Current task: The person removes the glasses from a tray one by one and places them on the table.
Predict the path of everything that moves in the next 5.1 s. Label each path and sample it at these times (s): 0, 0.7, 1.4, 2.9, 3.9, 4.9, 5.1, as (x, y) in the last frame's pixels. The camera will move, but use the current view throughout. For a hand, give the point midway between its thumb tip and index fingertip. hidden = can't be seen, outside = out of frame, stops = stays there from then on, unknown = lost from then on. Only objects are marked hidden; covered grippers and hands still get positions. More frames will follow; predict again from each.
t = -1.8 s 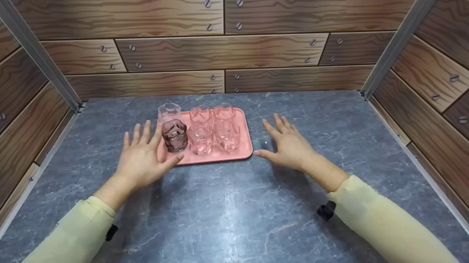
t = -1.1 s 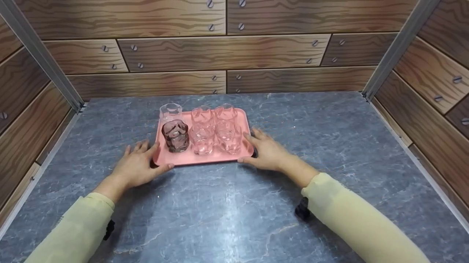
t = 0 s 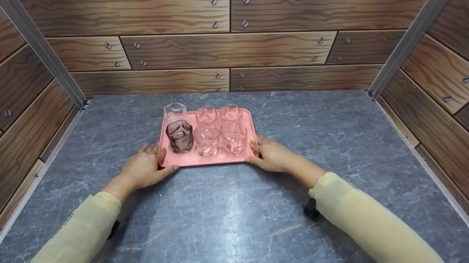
pink plastic tray: (209, 137) (218, 150) (228, 162) (233, 171) stops
pink faceted glass: (234, 138) (246, 153) (257, 168) (265, 175) (265, 175) (290, 154) (298, 138)
pink faceted glass: (230, 117) (242, 129) (253, 141) (259, 150) stops
pink faceted glass: (207, 140) (217, 154) (227, 168) (232, 176) stops
pink faceted glass: (207, 118) (217, 130) (227, 142) (232, 147) stops
dark smoky glass: (180, 137) (188, 149) (197, 163) (202, 170) stops
clear colourless glass: (175, 114) (184, 125) (192, 136) (196, 142) stops
left hand: (180, 161) (188, 174) (195, 187) stops
right hand: (255, 153) (267, 167) (279, 181) (291, 170) (267, 172) (290, 152) (296, 137)

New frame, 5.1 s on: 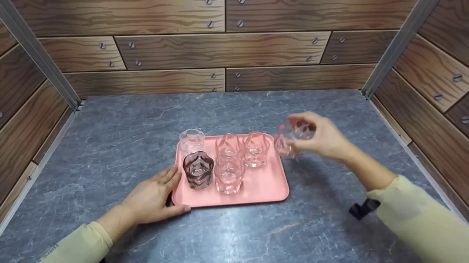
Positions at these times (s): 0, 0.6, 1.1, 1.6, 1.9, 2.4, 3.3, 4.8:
pink faceted glass: (294, 137) (293, 109) (287, 112) (282, 117) stops
right hand: (292, 136) (294, 107) (291, 109) (286, 114) (284, 116) (284, 116) (276, 120) (257, 147)

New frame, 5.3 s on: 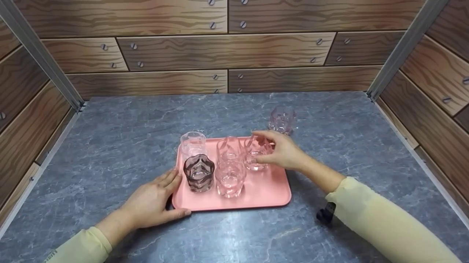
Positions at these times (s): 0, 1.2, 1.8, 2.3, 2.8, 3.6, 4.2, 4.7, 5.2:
pink faceted glass: (258, 153) (280, 140) (303, 127) (315, 118) (316, 117) (312, 120) stops
right hand: (259, 149) (281, 137) (304, 123) (317, 113) (320, 113) (316, 116) (314, 117) (318, 113) (316, 105)

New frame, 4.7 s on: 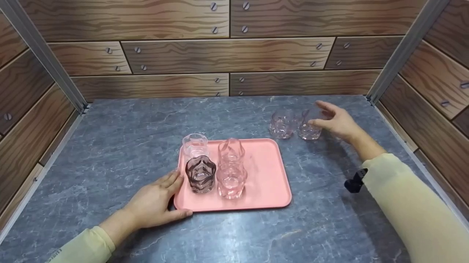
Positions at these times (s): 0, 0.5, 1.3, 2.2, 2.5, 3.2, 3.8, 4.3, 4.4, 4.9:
pink faceted glass: (232, 180) (232, 180) (232, 180) (232, 180) (232, 180) (232, 180) (234, 180) (242, 178) (245, 175) (260, 162)
right hand: (318, 116) (316, 108) (269, 141) (244, 172) (240, 175) (234, 177) (238, 176) (246, 173) (249, 171) (265, 159)

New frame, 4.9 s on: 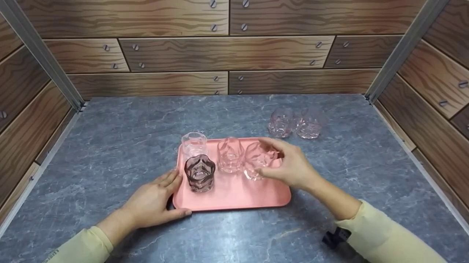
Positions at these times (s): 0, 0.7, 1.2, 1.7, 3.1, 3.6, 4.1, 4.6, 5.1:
pink faceted glass: (259, 161) (284, 144) (293, 140) (295, 142) (293, 144) stops
right hand: (264, 158) (288, 141) (297, 138) (298, 140) (297, 139) (275, 131) (244, 139) (234, 149) (231, 151)

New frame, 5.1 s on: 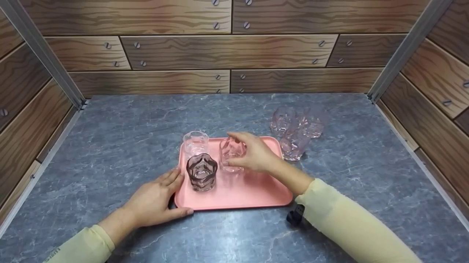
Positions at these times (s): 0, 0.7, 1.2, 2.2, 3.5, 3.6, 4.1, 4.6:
pink faceted glass: (233, 154) (233, 154) (241, 145) (303, 126) (331, 135) (330, 136) (327, 141) (324, 143)
right hand: (233, 150) (234, 150) (243, 142) (300, 122) (330, 130) (330, 131) (328, 136) (325, 138)

